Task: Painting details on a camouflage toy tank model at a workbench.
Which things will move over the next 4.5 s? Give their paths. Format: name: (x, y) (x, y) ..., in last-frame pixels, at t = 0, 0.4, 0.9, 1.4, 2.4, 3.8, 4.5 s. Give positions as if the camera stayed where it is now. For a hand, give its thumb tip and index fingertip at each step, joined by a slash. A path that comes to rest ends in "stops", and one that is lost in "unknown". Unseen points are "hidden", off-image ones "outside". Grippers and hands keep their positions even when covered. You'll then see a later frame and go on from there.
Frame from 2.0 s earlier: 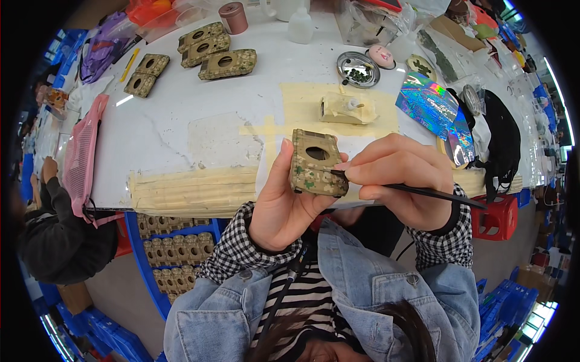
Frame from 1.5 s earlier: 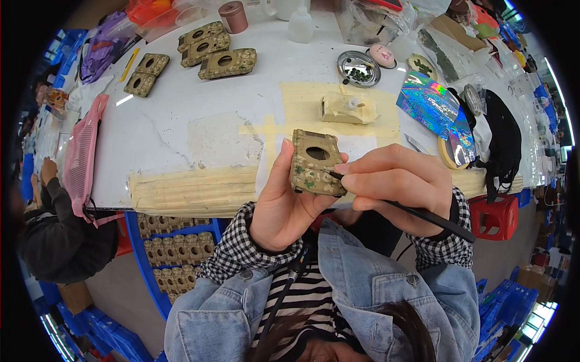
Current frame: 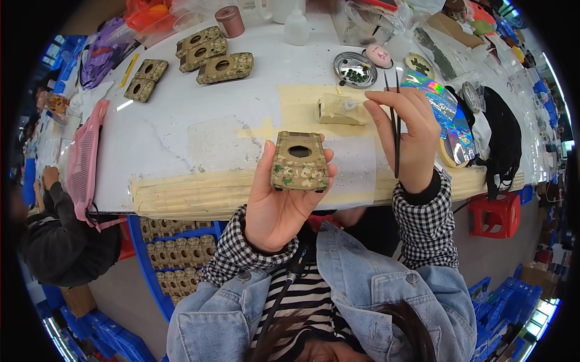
camouflage toy tank hull: hidden (304, 163) (303, 164) (302, 165) (267, 165) hidden (279, 169)
black tweezers: (394, 124) (394, 154) (386, 158) (400, 152) (406, 170) (403, 160) (401, 161)
small wooden applicator stick: (359, 102) (353, 150) (346, 159) (361, 145) (356, 105) stops
right hand: (373, 107)/(379, 96) (357, 148)/(358, 141) (347, 157)/(352, 149) (367, 141)/(366, 132) (384, 169)/(385, 153) (380, 156)/(375, 154) (379, 156)/(374, 155)

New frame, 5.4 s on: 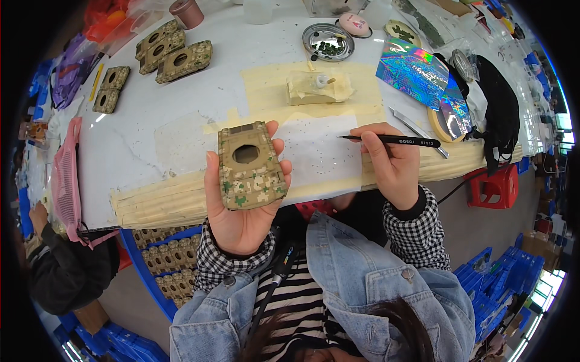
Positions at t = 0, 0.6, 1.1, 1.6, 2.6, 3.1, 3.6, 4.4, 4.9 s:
camouflage toy tank hull: (250, 166) (253, 166) (266, 160) (271, 163) (271, 164) (270, 163) (270, 161) stops
black tweezers: (390, 139) (394, 137) (416, 151) (392, 147) (385, 152) (382, 155) (383, 152) (377, 213) (370, 216)
left hand: (205, 153)/(265, 125) (207, 151)/(266, 125) (219, 147)/(282, 125) (222, 148)/(281, 130) (223, 149)/(279, 131) (223, 147)/(279, 129) (222, 147)/(274, 130) (218, 150)/(276, 125) unknown
right hand: (364, 136)/(358, 135) (368, 132)/(360, 132) (369, 161)/(354, 146) (321, 176)/(314, 168) unknown

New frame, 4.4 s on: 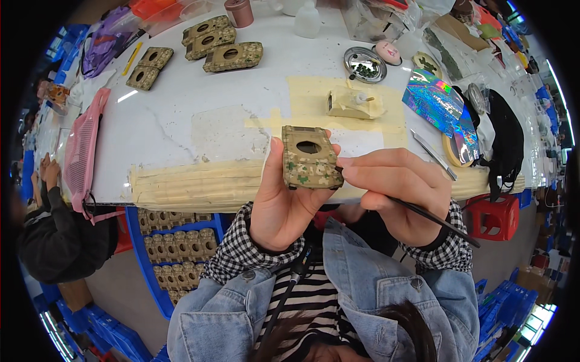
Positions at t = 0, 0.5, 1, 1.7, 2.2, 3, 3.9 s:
black tweezers: (408, 205) (403, 206) (404, 205) (407, 202) (404, 207) (402, 209) (432, 166)
right hand: (354, 205)/(352, 175) (352, 209)/(348, 175) (351, 203)/(350, 176) (351, 204)/(350, 173) (352, 210)/(347, 176) (350, 213)/(347, 178) (403, 176)/(397, 146)

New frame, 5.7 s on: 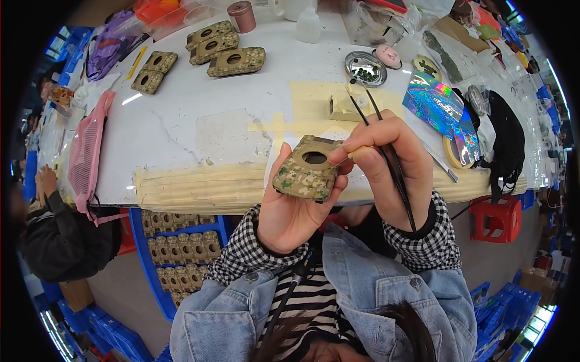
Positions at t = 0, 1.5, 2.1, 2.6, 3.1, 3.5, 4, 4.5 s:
black tweezers: (388, 156) (403, 166) (387, 150) hidden hidden hidden hidden (385, 150)
small wooden applicator stick: (353, 154) (361, 94) stops
right hand: (351, 154)/(351, 148) (389, 162)/(399, 128) (362, 147)/(359, 141) unknown

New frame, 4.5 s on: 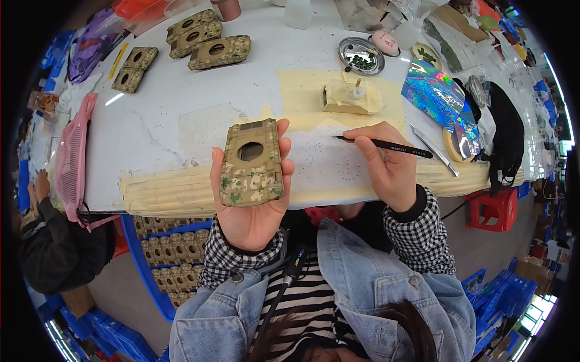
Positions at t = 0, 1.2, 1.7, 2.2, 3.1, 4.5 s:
camouflage toy tank hull: (252, 162) (296, 172) (310, 175) (310, 175) (310, 177) hidden
black tweezers: (383, 145) (410, 141) (400, 149) (395, 147) (393, 147) hidden
left hand: (210, 149)/(279, 123) (260, 143)/(328, 137) (280, 144)/(343, 142) unknown
right hand: (358, 140)/(354, 135) (416, 130)/(372, 136) (387, 149)/(350, 161) (381, 147)/(346, 162) (378, 147)/(346, 159) unknown

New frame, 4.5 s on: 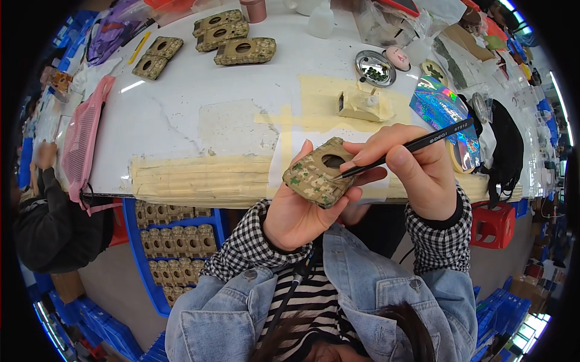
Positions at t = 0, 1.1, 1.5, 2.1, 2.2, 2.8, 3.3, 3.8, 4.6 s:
black tweezers: hidden (405, 148) (423, 158) (420, 175) (421, 176) (418, 175) stops

